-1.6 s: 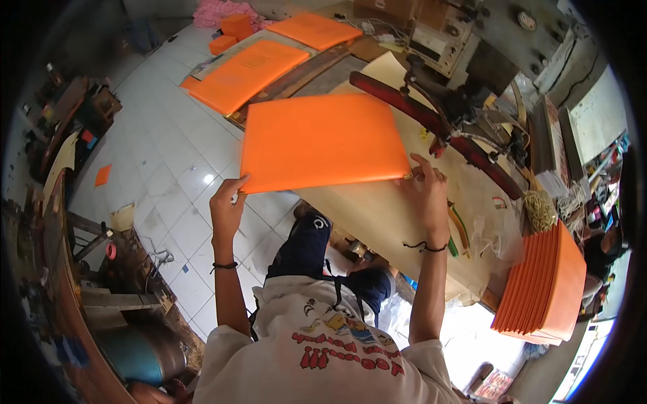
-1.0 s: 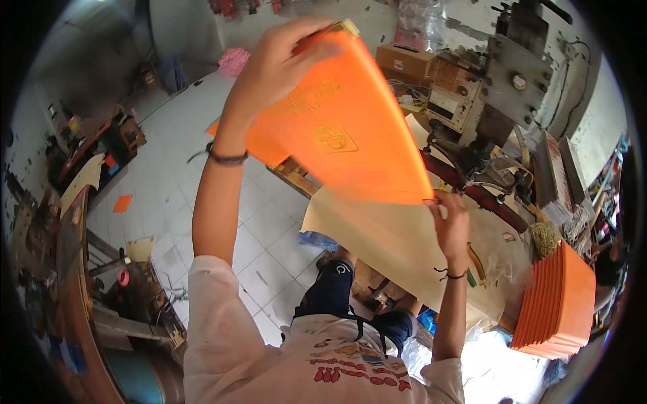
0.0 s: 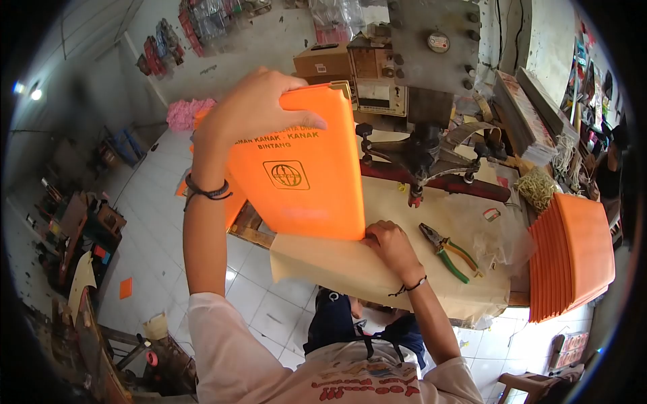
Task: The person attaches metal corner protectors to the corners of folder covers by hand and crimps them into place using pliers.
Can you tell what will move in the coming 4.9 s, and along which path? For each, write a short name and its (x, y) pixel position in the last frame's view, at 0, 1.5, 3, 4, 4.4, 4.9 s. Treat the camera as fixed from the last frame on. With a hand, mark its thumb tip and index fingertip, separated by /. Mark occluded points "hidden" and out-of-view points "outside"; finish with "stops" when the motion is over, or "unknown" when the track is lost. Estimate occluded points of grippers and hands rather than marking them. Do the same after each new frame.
orange folder cover with gold globe emblem: (298, 180) (278, 185) (293, 172) (301, 171) (293, 170) (308, 164)
left hand: (329, 121)/(308, 103) (332, 115)/(283, 117) (254, 217)/(265, 213) (274, 214)/(271, 207) (264, 207)/(268, 205) (288, 212)/(283, 201)
right hand: (368, 241)/(369, 236) (332, 139)/(352, 90) (332, 245)/(334, 233) (339, 230)/(346, 212) (334, 233)/(341, 209) (350, 229)/(359, 209)

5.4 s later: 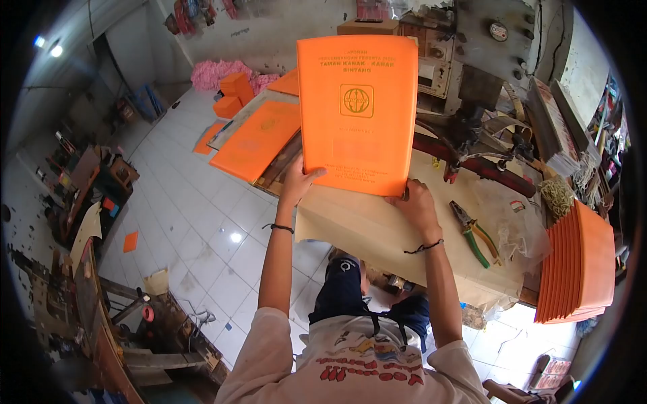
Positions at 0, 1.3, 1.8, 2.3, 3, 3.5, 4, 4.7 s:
left hand: (327, 168)/(321, 151) (308, 149)/(312, 147) (305, 145)/(311, 153) (304, 144)/(310, 155) (306, 143)/(310, 146) (307, 143)/(309, 156) (307, 142)/(309, 155) (308, 143)/(309, 147)
right hand: (390, 199)/(398, 187) (393, 209)/(399, 198) stops

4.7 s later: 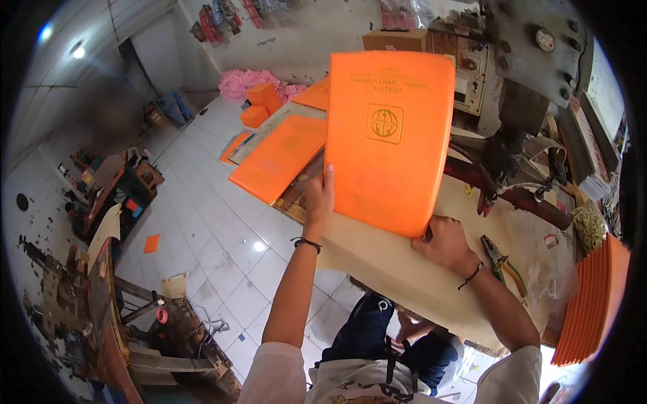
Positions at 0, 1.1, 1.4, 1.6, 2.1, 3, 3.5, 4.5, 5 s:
orange folder cover with gold globe emblem: (385, 144) (383, 150) (384, 149) (383, 154) (382, 150) (373, 138) (373, 137) (382, 131) (384, 135)
left hand: (330, 165)/(331, 168) (321, 164)/(329, 175) (321, 166)/(329, 170) (322, 164)/(328, 168) (321, 164)/(327, 171) (308, 171)/(318, 170) (320, 169)/(328, 166) (348, 180)/(328, 171) (363, 194)/(332, 169)
right hand: (417, 241)/(429, 234) (418, 241)/(428, 234) (416, 243)/(427, 235) (420, 249)/(423, 236) (421, 246)/(424, 237) (420, 235)/(417, 220) (424, 226)/(425, 214) (429, 222)/(432, 214) (430, 216)/(437, 206)

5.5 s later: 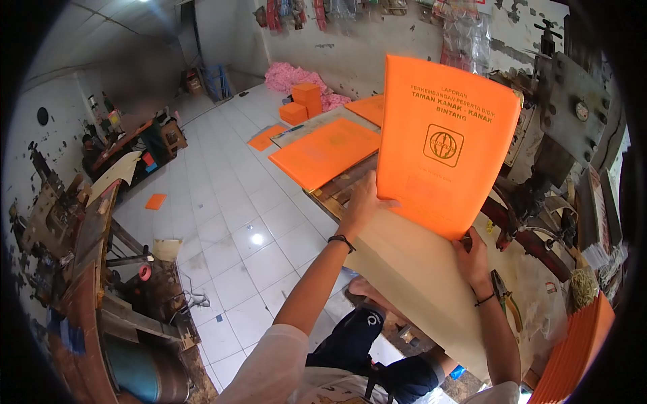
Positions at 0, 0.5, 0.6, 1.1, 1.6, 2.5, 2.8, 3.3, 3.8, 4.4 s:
orange folder cover with gold globe emblem: (440, 154) (429, 164) (418, 156) (340, 191) (323, 131) (321, 145) stops
small stack of orange folder covers: (327, 151) (327, 151) (327, 151) (327, 151) (327, 151) (327, 151) (327, 151) (341, 161) stops
left hand: (403, 204)/(379, 174) (391, 194)/(372, 168) (380, 194)/(362, 168) (277, 203)/(295, 199) (266, 184)/(279, 174) (285, 169)/(290, 169) (299, 172)/(289, 166) (303, 174)/(289, 170) (306, 177)/(296, 163) (306, 175)/(294, 161)
right hand: (455, 240)/(458, 235) (457, 233)/(461, 231) (457, 234)/(459, 231) (379, 232)/(379, 213) (336, 150)/(339, 151) (324, 163)/(322, 173) (326, 161)/(323, 171) (325, 154)/(321, 165) (407, 355)/(424, 336) (436, 375)/(450, 376)

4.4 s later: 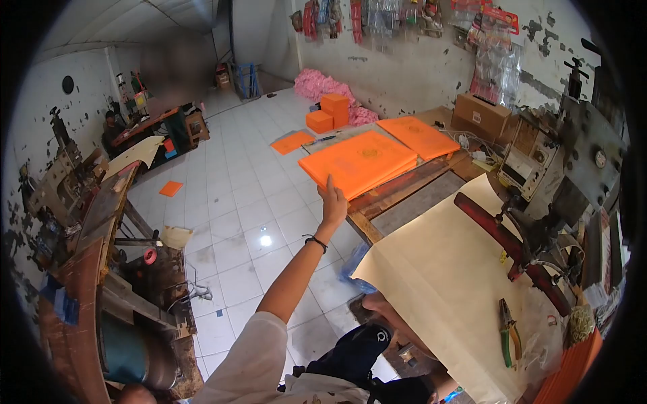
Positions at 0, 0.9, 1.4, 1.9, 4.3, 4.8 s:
left hand: (336, 187)/(326, 171) (428, 100)/(453, 70) (370, 128)/(377, 93) (363, 190)/(359, 171) unknown
right hand: (430, 396)/(442, 398) outside outside outside unknown

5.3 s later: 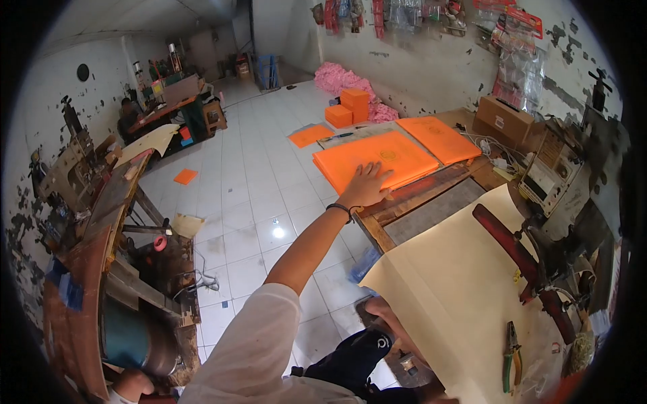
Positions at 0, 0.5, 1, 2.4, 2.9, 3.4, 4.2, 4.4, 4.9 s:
right hand: outside/(421, 397) (419, 317)/(434, 284) (436, 306)/(436, 285) (433, 308)/(437, 289) (430, 315)/(438, 290) (426, 319)/(438, 290) unknown

